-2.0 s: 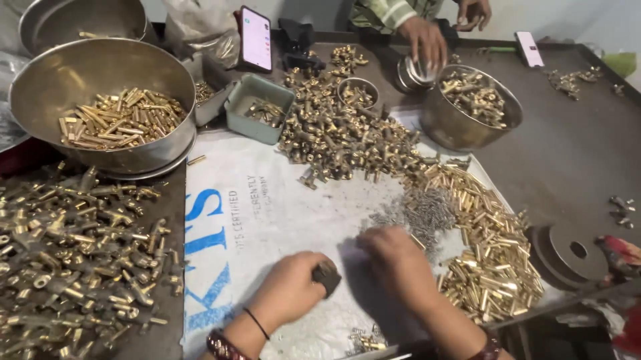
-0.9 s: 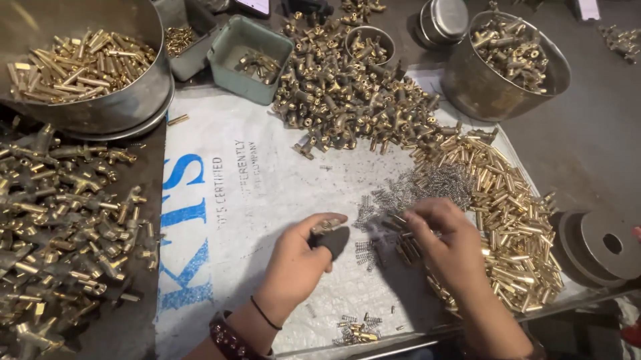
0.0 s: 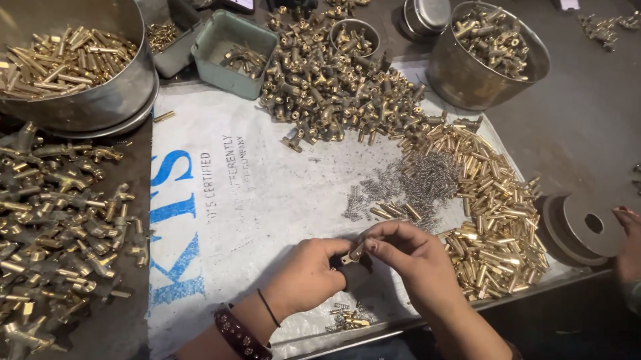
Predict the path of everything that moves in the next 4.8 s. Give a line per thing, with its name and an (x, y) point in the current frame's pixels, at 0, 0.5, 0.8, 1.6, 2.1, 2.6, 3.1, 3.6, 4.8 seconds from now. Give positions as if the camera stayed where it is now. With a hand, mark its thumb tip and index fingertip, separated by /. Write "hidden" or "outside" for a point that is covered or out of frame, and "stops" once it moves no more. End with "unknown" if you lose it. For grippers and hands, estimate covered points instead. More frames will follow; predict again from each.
bunch of brass valve bodies: (350, 257) (346, 258) (353, 262) (324, 255) (324, 253) (329, 267) (331, 267) hidden (324, 245)
left hand: (344, 278)/(361, 263) (345, 276)/(358, 267) (360, 273)/(368, 277) (326, 214)/(342, 249) (324, 217)/(338, 250) (329, 228)/(339, 247) (342, 234)/(355, 254) (344, 251)/(353, 254) (338, 251)/(340, 237)
right hand: (374, 245)/(369, 237) (368, 251)/(373, 238) (373, 253)/(365, 245) (386, 298)/(386, 285) (387, 278)/(384, 258) (345, 255)/(344, 239) (401, 139)/(411, 116) (400, 133)/(400, 124) (365, 218)/(365, 207)

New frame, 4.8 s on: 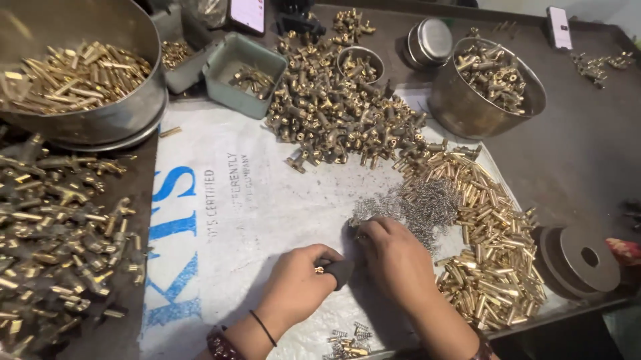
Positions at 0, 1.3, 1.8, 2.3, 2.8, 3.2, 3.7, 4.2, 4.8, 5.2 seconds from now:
bunch of brass valve bodies: (322, 267) (319, 255) (333, 264) (320, 250) (333, 262) (337, 275) (329, 301) (314, 276) (319, 285) (327, 284)
left hand: (336, 274)/(338, 260) (331, 265)/(330, 218) (341, 274)/(350, 240) (341, 258)/(345, 235) (347, 273)/(350, 264) (350, 287)/(356, 271) (348, 278)/(358, 286) (322, 242)/(336, 259) (326, 245)/(338, 266) (334, 248)/(349, 259)
right hand: (363, 242)/(363, 230) (357, 261)/(353, 250) (356, 256)/(360, 246) (384, 240)/(387, 228) (379, 248)/(369, 221) (360, 261)/(360, 254) (355, 283)/(353, 270) (365, 262)/(371, 253) (342, 268)/(348, 255) (362, 240)/(362, 231)

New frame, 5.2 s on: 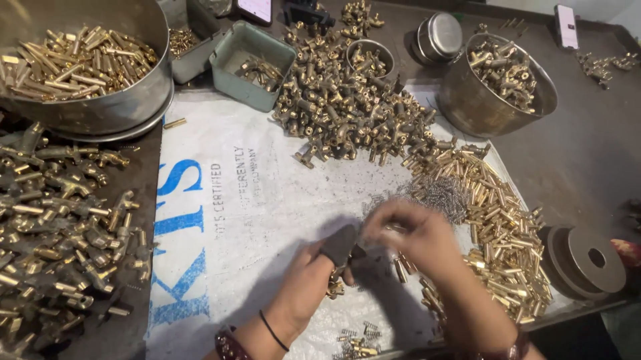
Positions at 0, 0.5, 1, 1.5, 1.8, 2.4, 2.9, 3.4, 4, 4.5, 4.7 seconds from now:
bunch of brass valve bodies: (335, 280) (336, 274) (327, 261) (326, 272) (315, 239) (342, 261) (336, 248) (348, 261) (348, 273) (333, 291) (324, 279)
left hand: (343, 244)/(358, 255) (354, 263)/(360, 270) (356, 261)/(356, 258) (335, 236)/(345, 221) (341, 244)/(337, 228) (352, 280)/(354, 250) (361, 260)/(361, 244) (356, 276)/(364, 247) (361, 285)/(353, 275) (352, 259)/(364, 265) (337, 239)/(350, 261)
right hand: (372, 237)/(372, 227) (407, 147)/(413, 137) (399, 153)/(411, 137) (400, 200)/(396, 193) (375, 223)/(374, 214) (363, 269)/(364, 256) (417, 237)/(420, 225) (394, 245)/(387, 231) (368, 265)/(364, 255) (384, 255)/(382, 224) (402, 230)/(399, 218)

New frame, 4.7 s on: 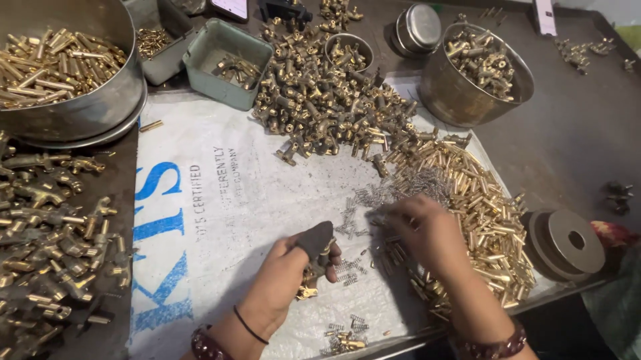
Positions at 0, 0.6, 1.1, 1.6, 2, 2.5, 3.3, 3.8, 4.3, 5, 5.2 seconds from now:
bunch of brass valve bodies: (311, 274) (314, 278) (321, 285) (312, 277) (317, 243) (334, 260) (337, 257) (335, 266) (340, 271) (319, 274) (319, 270)
brass valve body: (380, 166) (380, 166) (380, 166) (351, 199) hidden hidden hidden hidden hidden hidden hidden
brass pin: hidden hidden hidden hidden hidden hidden (380, 221) (356, 247) (361, 261) hidden hidden
left hand: (323, 234)/(337, 255) (317, 235)/(339, 254) (326, 245)/(344, 258) (325, 246)/(338, 233) (329, 253)/(336, 225) (340, 275)/(349, 251) (347, 273)/(354, 261) (352, 274)/(353, 256) (357, 283)/(370, 274) (322, 231)/(343, 241) (315, 225)/(338, 241)
right hand: (389, 222)/(385, 210) (344, 262)/(345, 249) (350, 259)/(355, 250) (373, 192)/(367, 182) (373, 256)/(374, 243) (359, 258)/(362, 247) (380, 234)/(374, 216) (367, 252)/(358, 240) (368, 254)/(360, 246) (389, 269)/(386, 253) (384, 270)/(380, 255)

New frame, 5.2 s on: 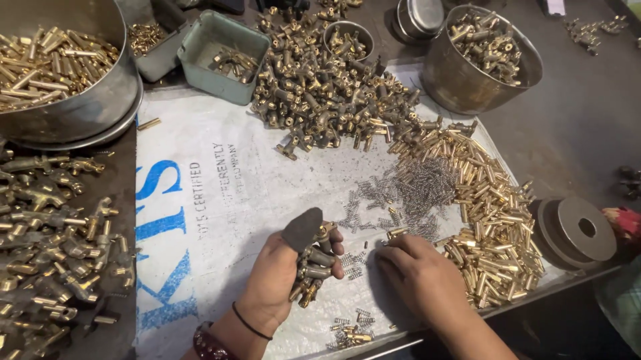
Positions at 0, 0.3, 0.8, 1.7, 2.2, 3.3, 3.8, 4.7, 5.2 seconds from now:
bunch of brass valve bodies: (314, 266) (313, 267) (320, 281) hidden hidden hidden hidden hidden hidden
handful of brass valve bodies: hidden hidden hidden hidden hidden (288, 227) (318, 252) (300, 230) (321, 251)
left hand: (309, 221)/(333, 236) (312, 221)/(336, 238) (328, 236)/(345, 245) outside (316, 241)/(325, 229) (297, 242)/(281, 204) (314, 266)/(325, 244) (306, 247)/(308, 231) (314, 275)/(334, 252)
right hand: (380, 265)/(376, 250) (346, 255)/(347, 241) (343, 259)/(353, 251) (419, 274)/(418, 269) (313, 152)/(308, 132) (359, 261)/(352, 248) (342, 254)/(341, 241) (391, 262)/(396, 248) (354, 237)/(348, 226)

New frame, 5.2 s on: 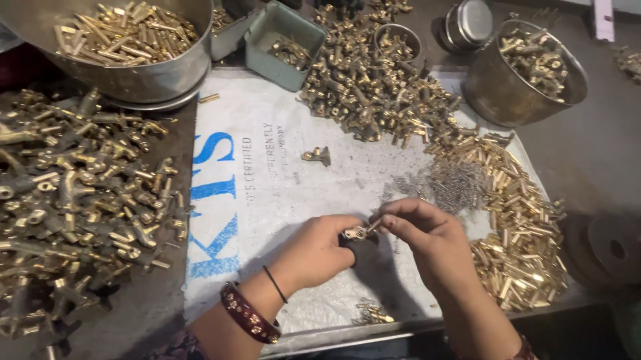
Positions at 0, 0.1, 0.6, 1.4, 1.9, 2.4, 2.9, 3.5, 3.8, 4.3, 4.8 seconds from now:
handful of brass valve bodies: (356, 233) (355, 237) (350, 246) (333, 231) (315, 214) (322, 221) (330, 231) (331, 234) (327, 239) (298, 257) (276, 256)
left hand: (347, 254)/(368, 236) (347, 255)/(367, 239) (355, 235)/(362, 246) (341, 211)/(356, 216) (304, 178)/(327, 211) (313, 186)/(333, 223) (324, 193)/(335, 227) (326, 209)/(335, 231) (322, 202)/(339, 239) (281, 207)/(312, 253) (265, 216)/(287, 253)
right hand: (390, 223)/(385, 212) (386, 224)/(380, 216) (395, 247)/(390, 233) (426, 238)/(415, 225) (356, 270)/(354, 250) (333, 269)/(331, 255) (342, 227)/(343, 216) (344, 233)/(345, 225) (341, 239)/(345, 229) (312, 255)/(317, 244) (290, 253)/(289, 238)

